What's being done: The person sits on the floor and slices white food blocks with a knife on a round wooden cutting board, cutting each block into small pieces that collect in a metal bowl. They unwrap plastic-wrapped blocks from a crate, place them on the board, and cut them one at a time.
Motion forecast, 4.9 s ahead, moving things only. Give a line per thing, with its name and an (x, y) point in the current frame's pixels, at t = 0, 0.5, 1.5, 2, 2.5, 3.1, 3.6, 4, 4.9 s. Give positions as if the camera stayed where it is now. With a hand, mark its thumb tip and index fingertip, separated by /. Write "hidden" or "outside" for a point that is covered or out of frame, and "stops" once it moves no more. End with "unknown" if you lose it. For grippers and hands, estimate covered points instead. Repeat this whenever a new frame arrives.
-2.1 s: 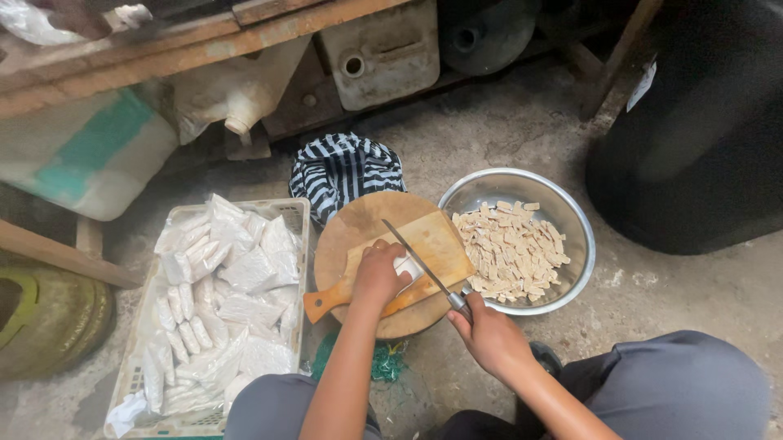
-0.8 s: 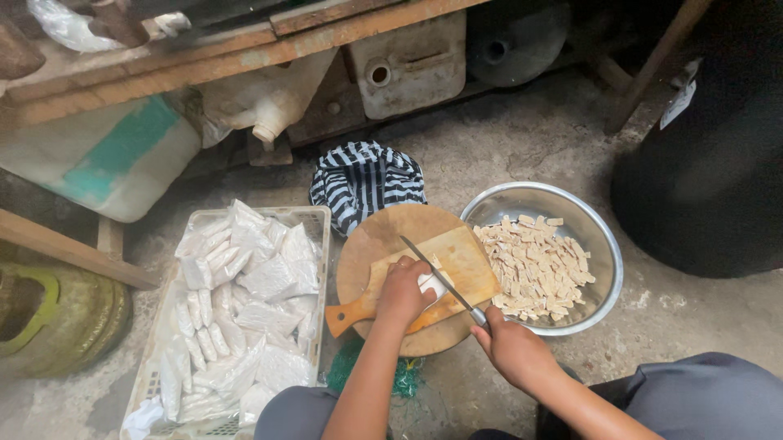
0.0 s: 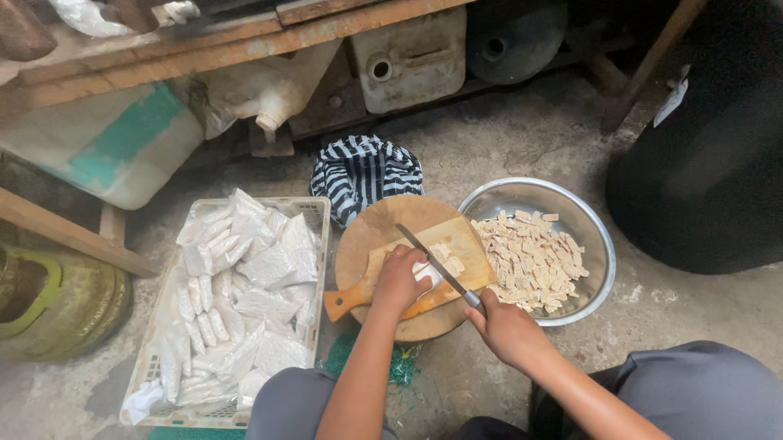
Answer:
kitchen knife: (445, 274) (431, 260) (430, 267) (438, 263) (437, 269) (436, 259) (438, 273) (423, 264) (437, 271)
right hand: (469, 309)/(487, 306) (450, 295)/(467, 294) (450, 305)/(469, 301) (454, 296)/(473, 297) (459, 307)/(479, 304) (451, 291)/(470, 294) (459, 310)/(479, 307) (440, 297)/(458, 292) (459, 315)/(478, 303)

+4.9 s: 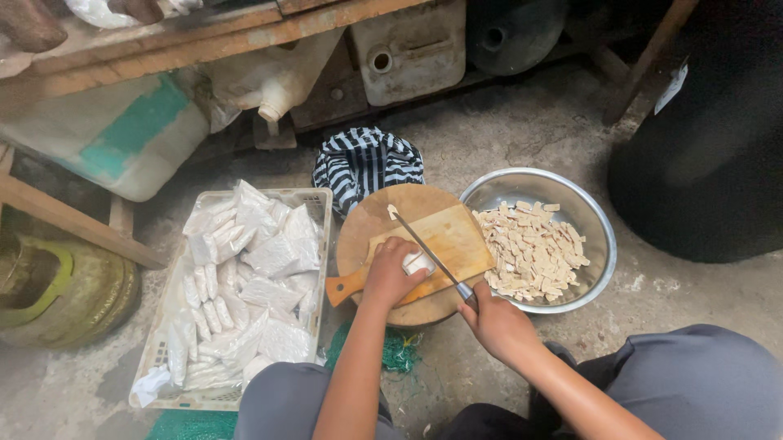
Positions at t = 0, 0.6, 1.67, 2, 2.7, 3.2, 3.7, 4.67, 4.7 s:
right hand: (460, 306)/(479, 294) (452, 309)/(467, 301) (455, 307)/(473, 299) (459, 309)/(475, 298) (442, 301)/(459, 292) (455, 292)/(472, 278) (461, 318)/(481, 311) stops

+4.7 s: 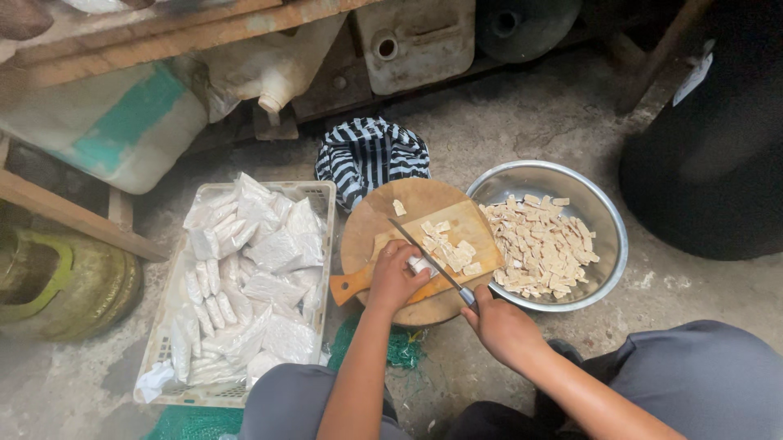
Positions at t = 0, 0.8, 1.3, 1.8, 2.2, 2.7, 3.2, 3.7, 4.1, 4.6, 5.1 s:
kitchen knife: (438, 268) (436, 258) (429, 262) (432, 254) (464, 244) (494, 237) (440, 270) (442, 274) (428, 256) (438, 266) (432, 263)
right hand: (465, 311)/(483, 304) (459, 303)/(476, 289) (458, 307)/(475, 296) (451, 291)/(464, 293) (483, 282)/(498, 295) (502, 277)/(521, 274) (465, 315)/(485, 314) (470, 318)/(490, 312) (455, 296)/(473, 290) (463, 307)/(484, 305) (458, 304)/(476, 299)

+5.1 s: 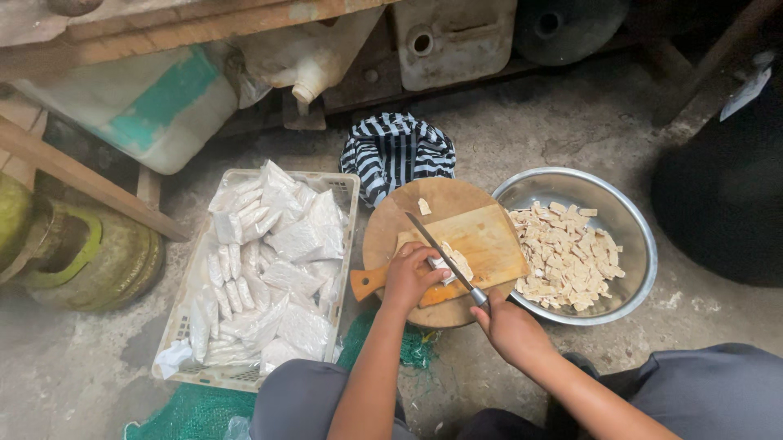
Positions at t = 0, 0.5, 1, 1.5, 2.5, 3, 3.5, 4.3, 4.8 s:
kitchen knife: (450, 264) (460, 246) (452, 264) (447, 264) (499, 238) (493, 245) (466, 263) (460, 252) (459, 260)
left hand: (448, 276)/(436, 258) (446, 268)/(434, 252) (443, 264)/(433, 249) (443, 267)/(432, 253) (460, 251)/(451, 240) (436, 239)/(434, 223) (454, 263)/(448, 252) (455, 268)/(450, 259) (455, 270)/(450, 263)
right hand: (474, 309)/(493, 305) (477, 285)/(496, 286) (476, 309)/(495, 307) (474, 310)/(494, 303) (509, 272)/(521, 284) (502, 289)/(519, 288) (480, 307)/(500, 306) (475, 291)/(492, 293) (474, 306)/(493, 306)

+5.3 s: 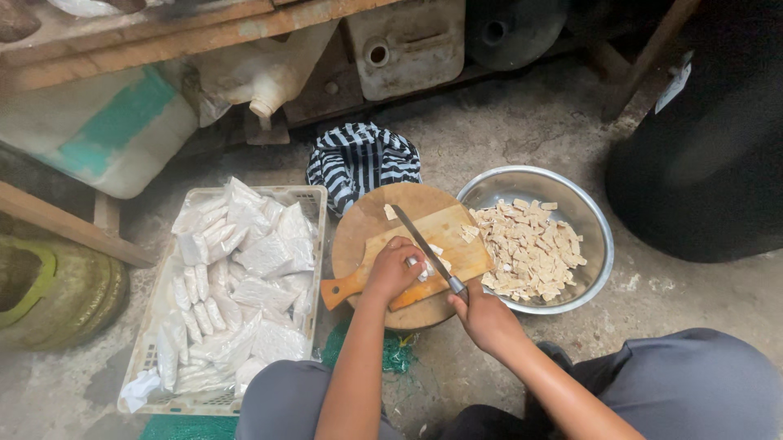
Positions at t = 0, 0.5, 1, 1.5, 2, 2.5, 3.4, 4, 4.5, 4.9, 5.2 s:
kitchen knife: (432, 255) (425, 259) (428, 250) (429, 267) (424, 258) (420, 257) (416, 248) (426, 260) (414, 254) (431, 250) (448, 263)
left hand: (423, 266)/(421, 260) (424, 269)/(421, 265) (412, 248)/(414, 241) (416, 267)/(413, 258) (416, 269)/(413, 262) (417, 269)/(413, 262) (418, 267)/(413, 261) (418, 267)/(414, 260) (417, 267)/(413, 262) (399, 246)/(398, 241) (377, 211)/(373, 202)
right hand: (453, 297)/(472, 294) (444, 300)/(463, 296) (443, 290)/(461, 289) (449, 308)/(468, 309) (442, 294)/(458, 293) (438, 297)/(456, 295) (436, 289)/(453, 287) (447, 301)/(467, 298) (432, 292)/(451, 289) (449, 295)/(453, 306) (476, 308)/(483, 316)

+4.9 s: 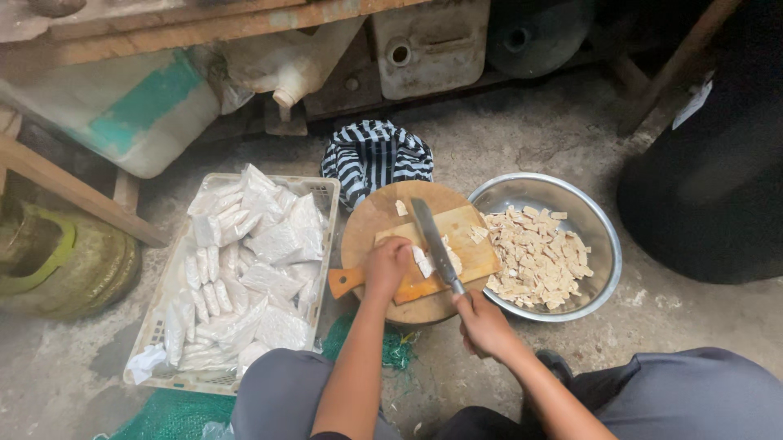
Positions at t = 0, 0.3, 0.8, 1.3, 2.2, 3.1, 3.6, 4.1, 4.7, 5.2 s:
kitchen knife: (439, 251) (455, 265) (556, 250) (581, 267) (546, 265) (567, 215) (474, 244) (440, 275) (432, 263) (505, 283)
whole white tempeh block: hidden hidden hidden hidden (203, 314) (217, 219) (420, 249) (430, 256) stops
left hand: (408, 244)/(407, 239) (389, 208)/(385, 199) (398, 206)/(401, 191) (496, 181)/(495, 166) (221, 299)/(200, 293) (226, 223)/(219, 218) (439, 287)/(437, 275) (434, 293)/(406, 242) (438, 296)/(409, 246) (428, 274)/(391, 233)
right hand: (454, 296)/(457, 307) (480, 311)/(486, 320) (554, 296)/(556, 305) (559, 285)/(544, 293) (543, 270)/(528, 282) (559, 268)/(558, 273) (488, 292)/(501, 284) (459, 319)/(474, 315) (455, 304)/(472, 302) (537, 339)/(549, 324)

